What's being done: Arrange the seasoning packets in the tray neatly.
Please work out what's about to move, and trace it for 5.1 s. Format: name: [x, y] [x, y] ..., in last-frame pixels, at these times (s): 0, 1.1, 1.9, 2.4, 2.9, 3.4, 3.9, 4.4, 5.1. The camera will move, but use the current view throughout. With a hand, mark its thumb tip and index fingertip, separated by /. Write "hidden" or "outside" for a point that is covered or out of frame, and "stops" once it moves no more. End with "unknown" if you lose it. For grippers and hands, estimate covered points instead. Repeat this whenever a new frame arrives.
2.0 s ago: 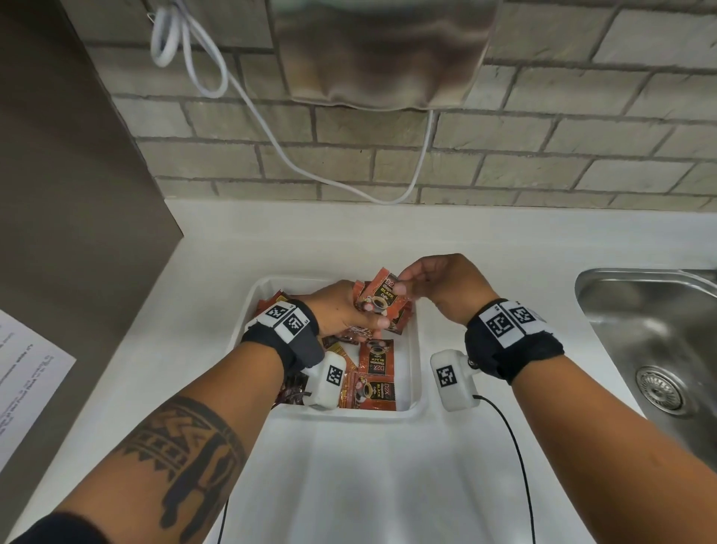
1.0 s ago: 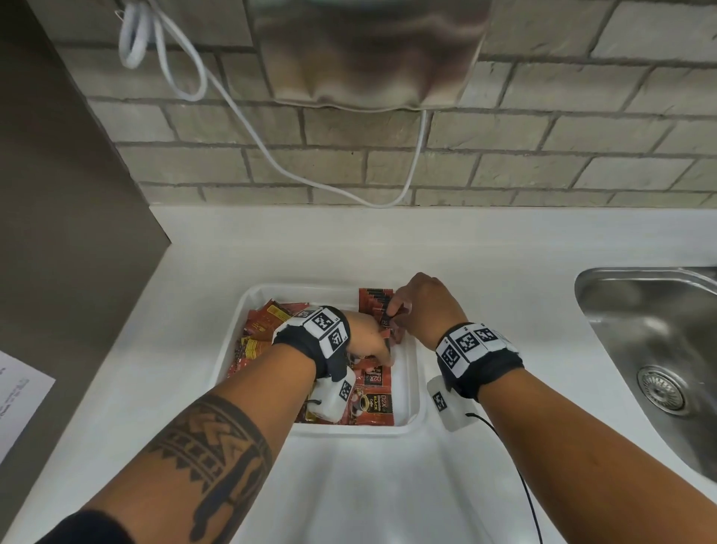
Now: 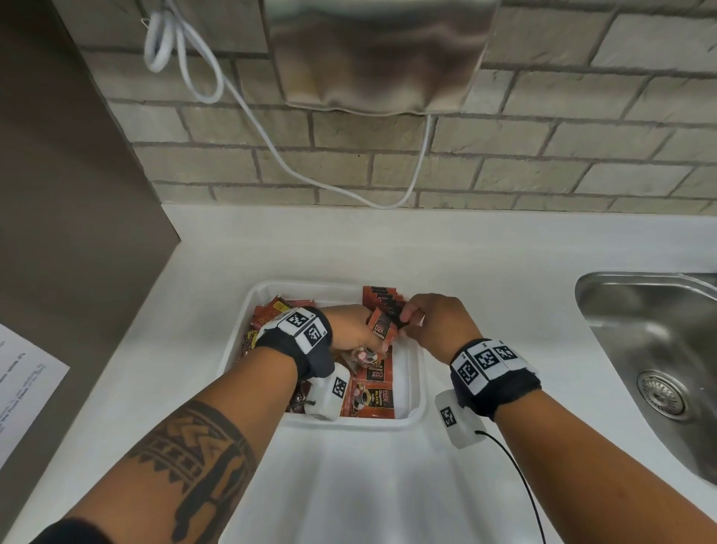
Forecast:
orange seasoning packet: hidden hidden hidden [391, 340] [391, 339] [382, 329] [384, 297] [387, 328] [394, 318]
orange seasoning packet: hidden hidden hidden hidden hidden hidden [361, 295] [375, 314] [392, 337]
left hand: [388, 349]/[386, 346] [387, 356]/[377, 354] [376, 338]/[360, 342] [402, 359]/[376, 364] [397, 356]/[377, 364] [392, 353]/[388, 353] [393, 316]/[393, 309] [385, 351]/[361, 356] [402, 355]/[376, 362]
right hand: [409, 328]/[404, 322] [402, 307]/[403, 309] [402, 304]/[402, 304] [402, 318]/[399, 325] [405, 318]/[400, 315] [393, 316]/[393, 315] [394, 297]/[400, 296] [406, 307]/[402, 313] [401, 321]/[402, 315]

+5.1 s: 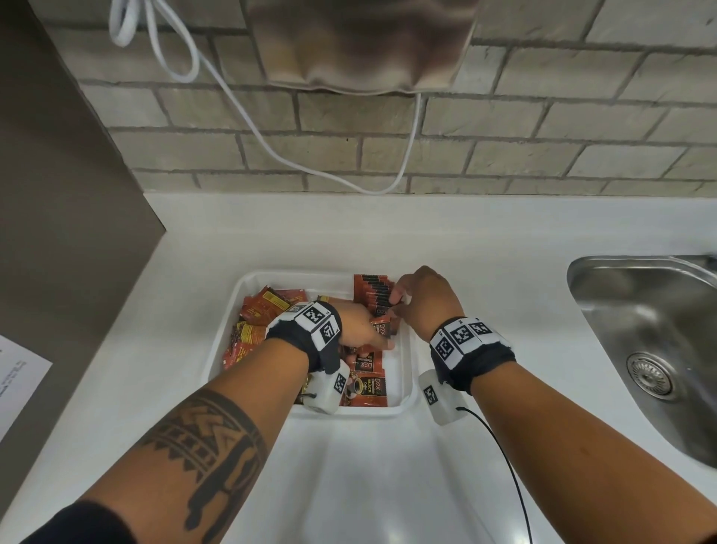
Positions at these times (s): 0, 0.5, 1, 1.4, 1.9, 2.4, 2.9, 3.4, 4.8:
orange seasoning packet: [384, 325] [383, 326] [376, 298] [375, 302] [384, 317] [387, 320] [381, 319] stops
left hand: [394, 343]/[368, 351] [395, 345]/[367, 353] [387, 325]/[393, 316] [382, 326]/[351, 325] [388, 347]/[390, 333] [388, 347]/[385, 338] [367, 349]/[363, 354] [366, 369]/[363, 377] [389, 366]/[384, 336]
right hand: [393, 309]/[393, 302] [391, 303]/[393, 303] [387, 288]/[387, 288] [382, 288]/[387, 285] [395, 308]/[386, 313] [390, 313]/[392, 306] [392, 308]/[390, 306] [385, 329]/[371, 336] [400, 313]/[394, 305]

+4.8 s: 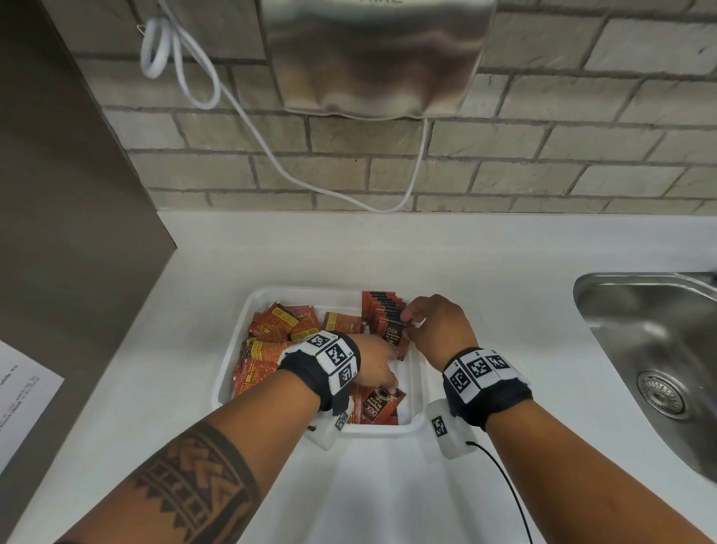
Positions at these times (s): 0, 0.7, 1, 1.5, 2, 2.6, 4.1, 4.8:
bunch of orange seasoning packets: hidden hidden hidden hidden hidden hidden [362, 372] [343, 383]
left hand: [399, 383]/[393, 353] [399, 385]/[391, 367] [401, 383]/[390, 362] [399, 382]/[396, 354] [398, 385]/[384, 366] [398, 381]/[388, 356] [365, 388]/[366, 373] [329, 397]/[342, 379]
right hand: [409, 329]/[403, 321] [408, 331]/[401, 328] [409, 333]/[404, 327] [412, 330]/[407, 325] [410, 332]/[403, 326] [408, 332]/[402, 326] [367, 402]/[371, 359] [343, 405]/[347, 392]

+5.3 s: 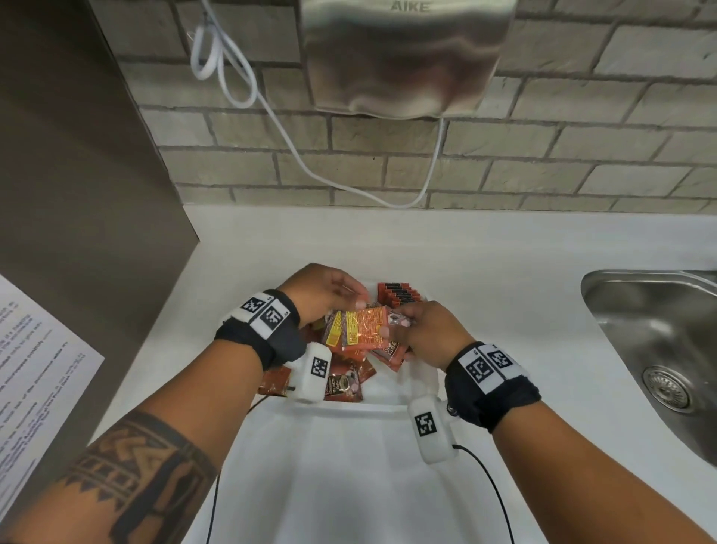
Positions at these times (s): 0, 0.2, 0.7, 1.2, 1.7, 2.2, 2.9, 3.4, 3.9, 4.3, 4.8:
bunch of orange seasoning packets: [358, 330] [353, 321] [348, 308] [341, 307] [321, 306] [335, 311] [339, 304] [331, 311] [331, 293] [339, 290] [332, 292]
left hand: [366, 307]/[364, 297] [354, 285]/[361, 295] [356, 313]/[369, 275] [348, 307]/[357, 291] [318, 294]/[331, 284] [337, 306]/[342, 284] [346, 302]/[345, 271] [349, 298]/[347, 273] [354, 275]/[346, 257] [331, 295]/[343, 265] [322, 270]/[337, 273]
right hand: [383, 329]/[384, 325] [377, 321]/[377, 316] [365, 297]/[362, 297] [351, 289]/[360, 274] [369, 295]/[343, 292] [356, 293]/[363, 265] [396, 274]/[381, 261] [344, 334]/[346, 300] [339, 291]/[349, 283] [361, 286]/[367, 270] [375, 282]/[361, 284]

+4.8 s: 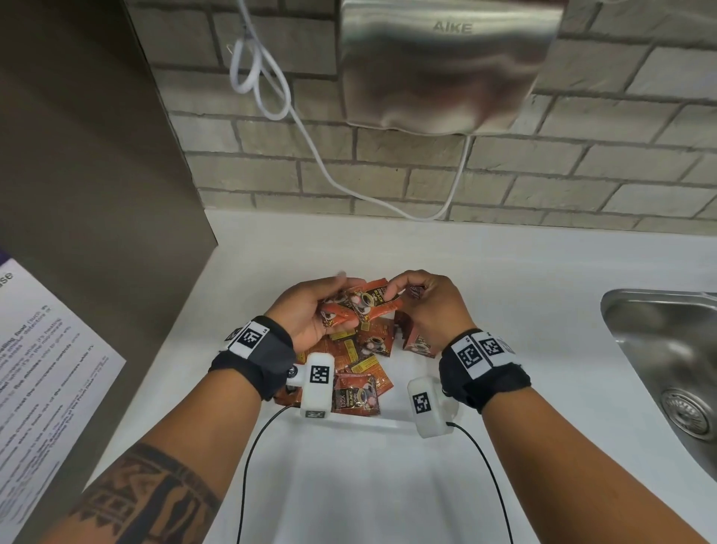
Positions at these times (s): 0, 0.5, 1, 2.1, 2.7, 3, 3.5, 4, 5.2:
bunch of orange seasoning packets: [355, 305] [361, 303] [361, 300] [357, 281] [339, 276] [357, 309] [377, 312] [380, 326] [384, 310]
left hand: [346, 283]/[361, 286] [361, 295]/[368, 274] [364, 291]/[367, 279] [372, 298]/[360, 263] [351, 297]/[343, 273] [348, 311]/[361, 304] [355, 294]/[394, 280] [389, 345]/[411, 290] [393, 339]/[404, 297]
right hand: [398, 296]/[385, 299] [387, 296]/[393, 267] [374, 302]/[378, 289] [374, 293]/[383, 274] [390, 277]/[393, 267] [380, 272]/[383, 274] [353, 325]/[348, 319] [364, 319]/[356, 310] [383, 315]/[384, 309]

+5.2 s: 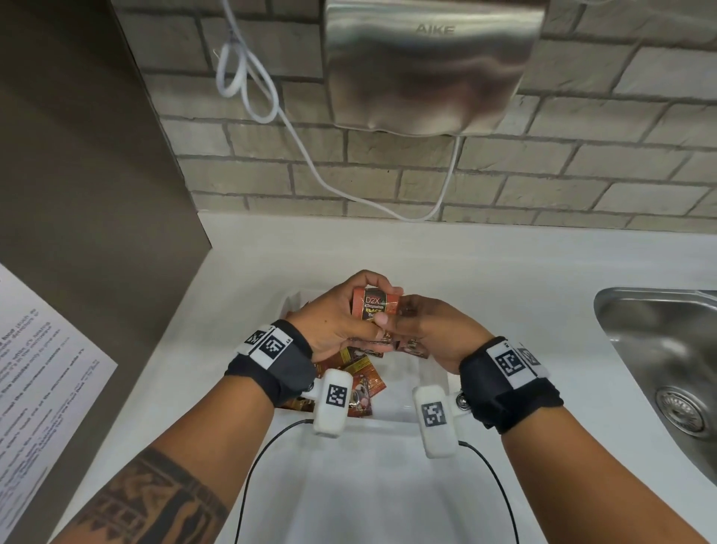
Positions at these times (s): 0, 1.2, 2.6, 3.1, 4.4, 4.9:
bunch of orange seasoning packets: [374, 311] [372, 318] [407, 366] [408, 366] [381, 364] [403, 373]
orange seasoning packet: hidden [401, 312] [421, 336] [420, 337] hidden hidden
orange seasoning packet: hidden hidden [411, 362] [413, 359] [421, 351] [424, 349]
left hand: [383, 339]/[393, 297] [401, 342]/[398, 312] [416, 393]/[423, 371] [420, 391]/[430, 367] [385, 392]/[395, 374] [403, 398]/[417, 369]
right hand: [373, 315]/[375, 310] [413, 298]/[416, 298] [431, 337]/[430, 332] [433, 340]/[428, 337] [433, 338]/[431, 338] [430, 340]/[424, 342]

